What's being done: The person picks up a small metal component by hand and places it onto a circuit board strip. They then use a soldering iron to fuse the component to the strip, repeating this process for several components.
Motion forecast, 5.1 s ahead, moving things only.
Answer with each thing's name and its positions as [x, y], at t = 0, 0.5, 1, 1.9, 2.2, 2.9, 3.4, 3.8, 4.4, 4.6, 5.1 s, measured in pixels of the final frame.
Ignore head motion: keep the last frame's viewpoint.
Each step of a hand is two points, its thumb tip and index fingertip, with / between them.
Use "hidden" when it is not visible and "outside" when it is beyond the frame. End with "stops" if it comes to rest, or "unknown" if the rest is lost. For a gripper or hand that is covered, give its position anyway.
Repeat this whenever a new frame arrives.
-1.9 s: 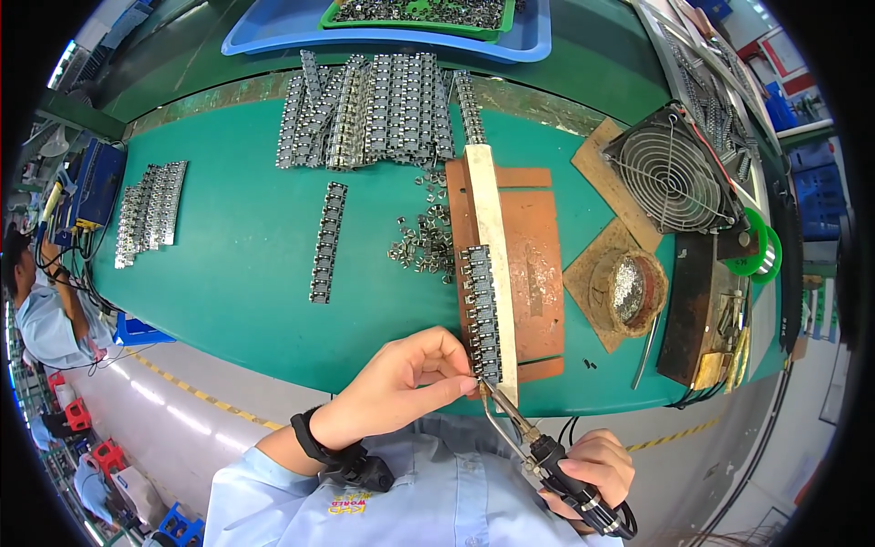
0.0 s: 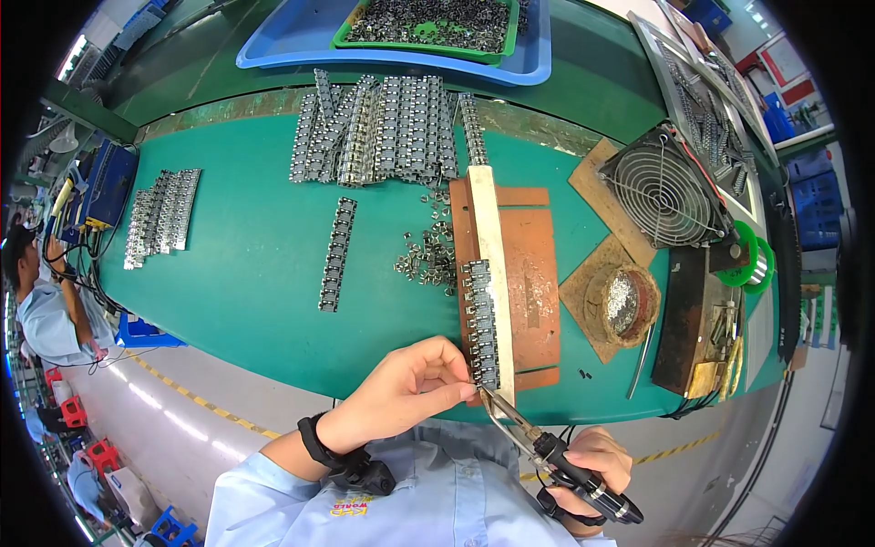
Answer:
black soldering iron with solder feed tube: [552, 454] [553, 455] [554, 456] [628, 418] [621, 392] [548, 365] [554, 361] [558, 358] [560, 358] [560, 357] [535, 367]
grey circuit board strip: [481, 325] [481, 325] [481, 325] [482, 326] [480, 325] [486, 324] [492, 322] [489, 308] [497, 295] [494, 296] [478, 315]

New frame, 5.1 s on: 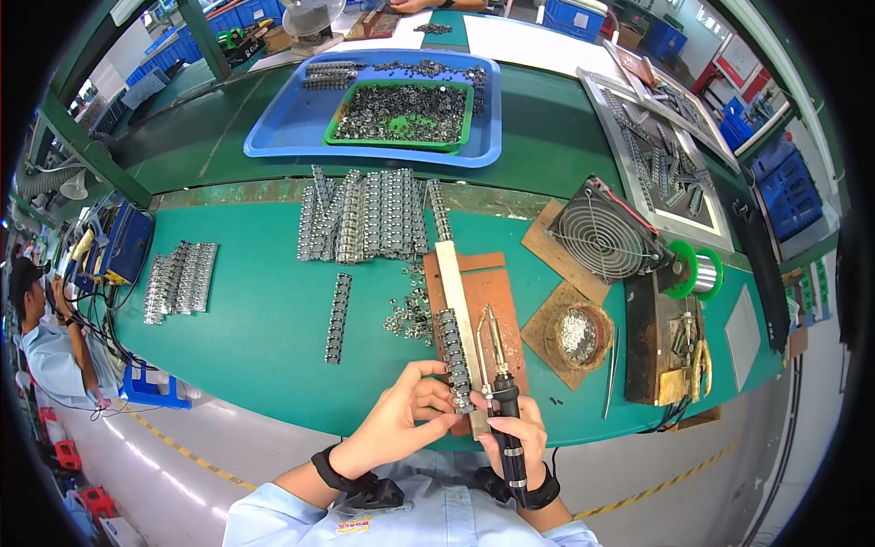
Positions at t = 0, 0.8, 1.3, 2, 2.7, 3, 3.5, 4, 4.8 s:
black soldering iron with solder feed tube: [506, 397] [501, 395] [533, 459] [530, 457] [530, 459] [530, 459] [595, 416] [553, 402] [536, 392]
left hand: [454, 414]/[446, 378] [450, 397]/[451, 406] [449, 404]/[450, 412] [451, 406]/[450, 414] [450, 405]/[451, 413] [450, 404]/[451, 414] [450, 405]/[451, 413] [444, 403]/[450, 408] [452, 407]/[453, 410]
right hand: [476, 430]/[494, 420] [469, 439]/[489, 417] [522, 494]/[543, 459] [522, 490]/[539, 456] [524, 490]/[539, 458] [524, 492]/[538, 458] [577, 447]/[604, 424] [534, 431]/[558, 405] [528, 411]/[546, 392]

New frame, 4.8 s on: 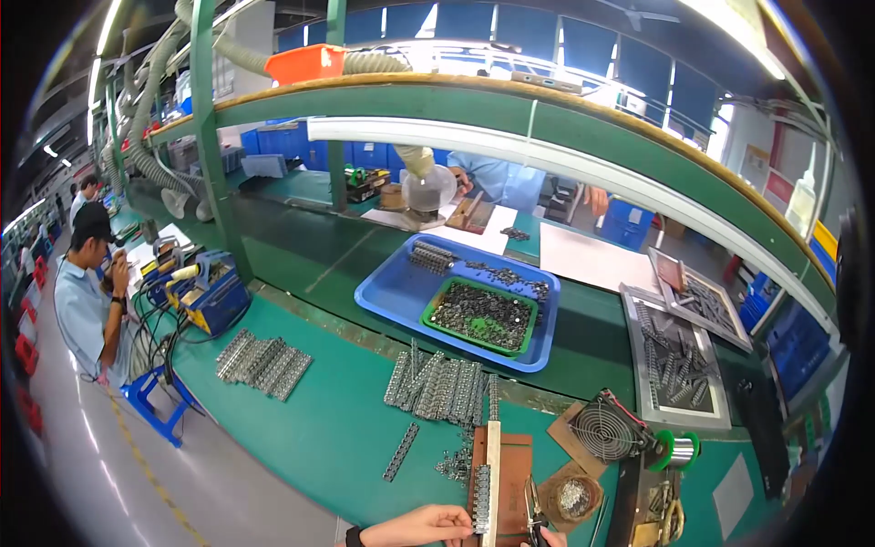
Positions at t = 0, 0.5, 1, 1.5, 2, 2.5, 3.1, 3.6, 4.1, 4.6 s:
right hand: [526, 541]/[543, 528] [527, 544]/[526, 530] [521, 546]/[524, 533] [516, 544]/[524, 535] outside/[537, 536] [524, 542]/[540, 532] stops

